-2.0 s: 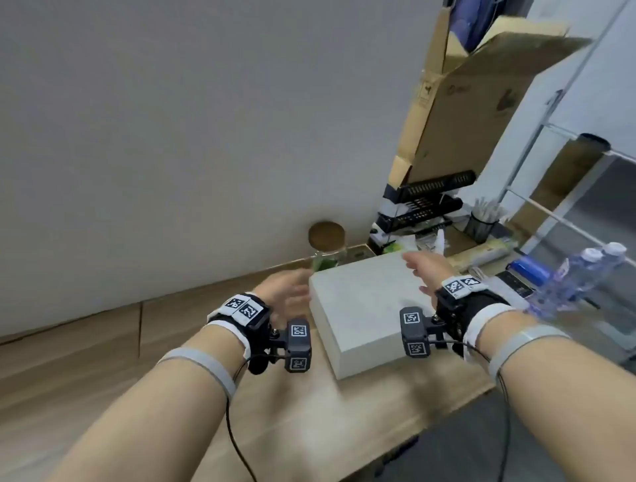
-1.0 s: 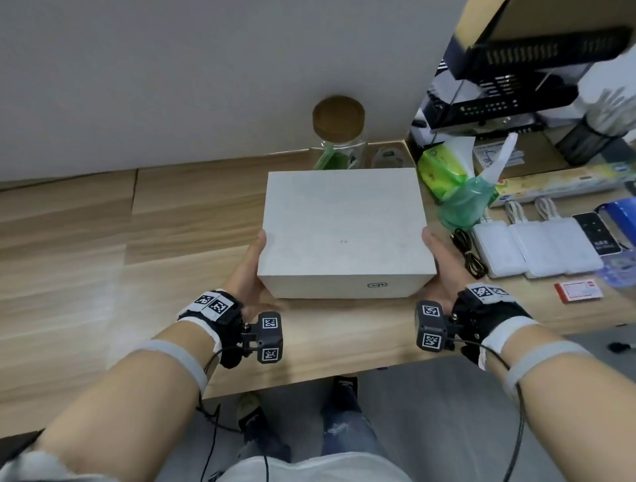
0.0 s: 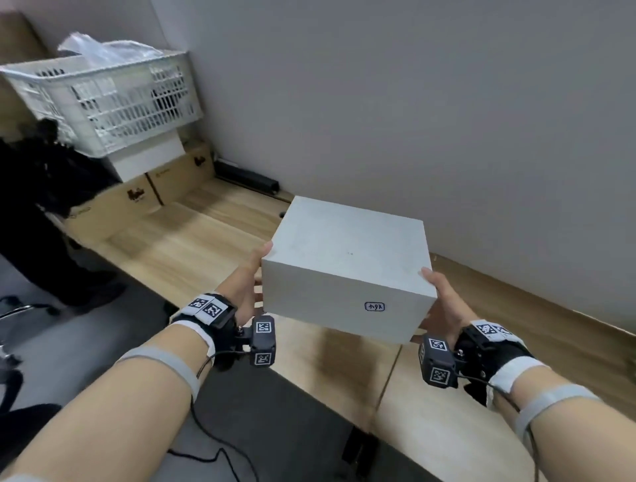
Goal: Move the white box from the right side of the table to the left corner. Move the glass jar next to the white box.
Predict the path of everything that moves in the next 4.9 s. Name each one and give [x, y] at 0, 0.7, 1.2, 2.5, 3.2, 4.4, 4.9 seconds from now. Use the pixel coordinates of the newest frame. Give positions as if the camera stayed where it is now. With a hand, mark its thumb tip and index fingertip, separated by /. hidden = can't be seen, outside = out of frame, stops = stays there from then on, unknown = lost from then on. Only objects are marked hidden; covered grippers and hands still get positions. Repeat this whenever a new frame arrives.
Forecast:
large white box: [348, 266] [238, 214] [215, 203] [217, 179] stops
left hand: [275, 245]/[285, 264] [183, 186]/[191, 203] [170, 174]/[175, 196] [219, 192]/[223, 197] [440, 281]/[441, 289] outside outside
right hand: [418, 270]/[400, 292] [278, 210]/[276, 228] [239, 189]/[240, 210] [254, 181]/[256, 189] [491, 332]/[495, 336] outside outside

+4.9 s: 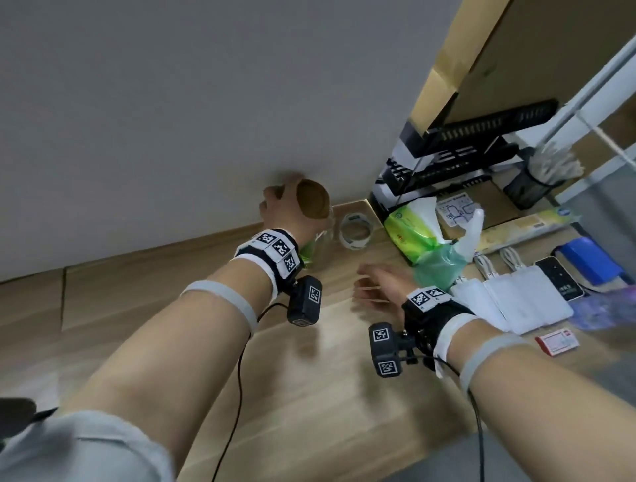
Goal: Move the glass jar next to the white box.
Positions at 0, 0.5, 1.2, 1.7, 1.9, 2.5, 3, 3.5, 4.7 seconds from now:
glass jar with brown lid: [313, 221] [278, 238] [215, 364] outside outside outside outside outside outside
left hand: [335, 216]/[300, 178] [280, 221]/[246, 193] [132, 398]/[124, 378] outside outside outside outside outside outside
right hand: [358, 268]/[356, 275] [316, 244]/[309, 257] [242, 336]/[244, 351] outside outside outside outside outside outside

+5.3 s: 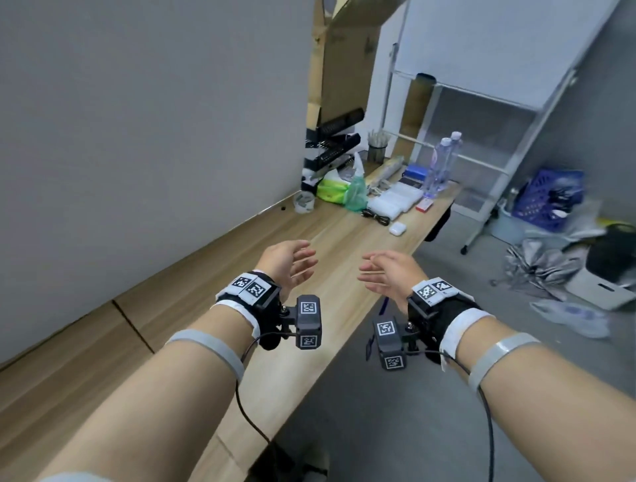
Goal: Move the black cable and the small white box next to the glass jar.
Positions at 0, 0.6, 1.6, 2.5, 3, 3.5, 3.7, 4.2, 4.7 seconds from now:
coiled black cable: [376, 217] [376, 217] [372, 219] [143, 438] outside hidden hidden outside outside
small white earbud case: [397, 229] [397, 229] [397, 222] [209, 351] outside outside outside outside outside
left hand: [306, 246]/[311, 245] [365, 205]/[366, 205] [379, 220]/[374, 228] [148, 466]/[146, 445] outside unknown
right hand: [374, 260]/[363, 258] [412, 209]/[410, 211] [397, 225]/[395, 223] [210, 352]/[207, 351] outside outside outside outside outside

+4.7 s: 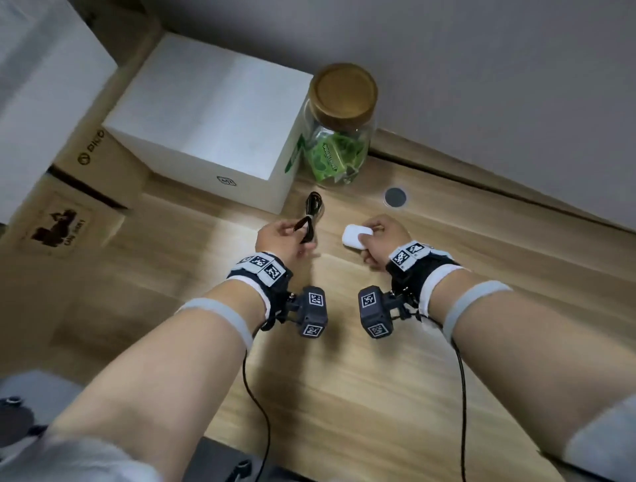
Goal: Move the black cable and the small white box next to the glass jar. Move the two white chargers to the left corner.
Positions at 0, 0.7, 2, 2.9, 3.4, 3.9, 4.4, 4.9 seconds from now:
coiled black cable: [310, 216] [297, 212] stops
small white earbud case: [357, 237] [343, 206] stops
left hand: [304, 232]/[302, 228] [302, 245]/[286, 234] outside outside outside outside outside outside
right hand: [362, 239]/[361, 230] [378, 248]/[376, 231] outside outside outside outside outside outside

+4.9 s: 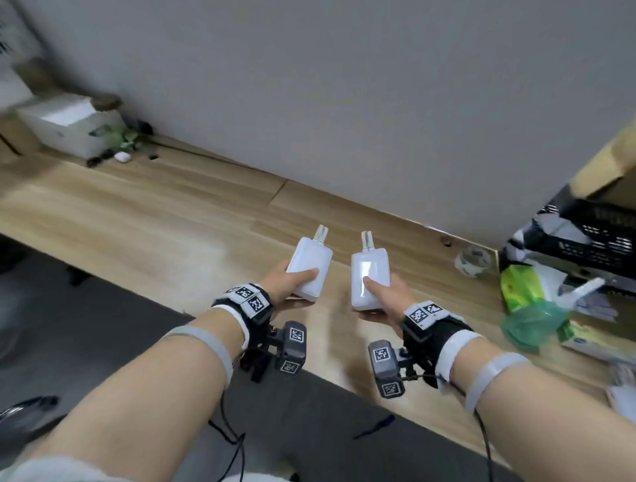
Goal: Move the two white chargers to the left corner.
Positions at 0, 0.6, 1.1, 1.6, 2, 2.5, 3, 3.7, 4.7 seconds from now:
white charger with strap: [309, 267] [114, 215] [55, 195] [4, 174] outside outside outside outside hidden
white charger with strap: [370, 278] [202, 221] [139, 198] [77, 183] [35, 165] [27, 157] [0, 141] outside hidden
left hand: [319, 271]/[314, 268] [128, 222]/[130, 227] [66, 199]/[67, 212] [23, 186]/[28, 192] [1, 174]/[5, 177] [3, 168]/[4, 178] [10, 163]/[8, 160] [6, 161]/[12, 166] [170, 172]/[173, 173]
right hand: [363, 281]/[367, 280] [198, 221]/[204, 227] [138, 205]/[144, 210] [81, 192]/[97, 195] [49, 181]/[62, 185] [40, 171]/[54, 178] [21, 163]/[44, 163] [18, 155]/[35, 156] [178, 196]/[190, 193]

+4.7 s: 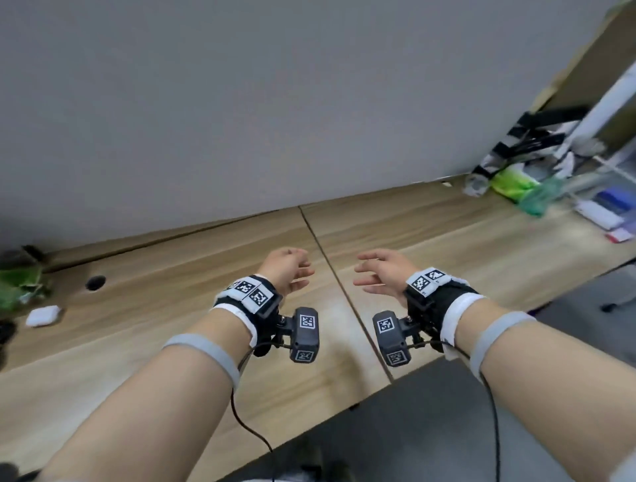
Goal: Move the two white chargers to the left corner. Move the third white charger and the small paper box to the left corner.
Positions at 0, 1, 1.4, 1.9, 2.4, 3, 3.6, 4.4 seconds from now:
white charger with strap: [598, 214] [598, 214] [598, 214] [598, 214] [592, 206] [561, 237] [519, 260] [312, 421]
small red and white paper box: [620, 236] [620, 236] [620, 236] [620, 236] [578, 234] [568, 249] [564, 271] [322, 392]
left hand: [306, 255]/[309, 255] [635, 231]/outside outside outside/[608, 231] [594, 241]/[577, 237] [572, 249]/[568, 249] [574, 265]/[554, 262] [318, 412]/[308, 401]
right hand: [362, 268]/[357, 259] outside outside outside [606, 214]/[591, 202] [578, 238]/[572, 230] [541, 262]/[508, 233] [306, 385]/[321, 388]

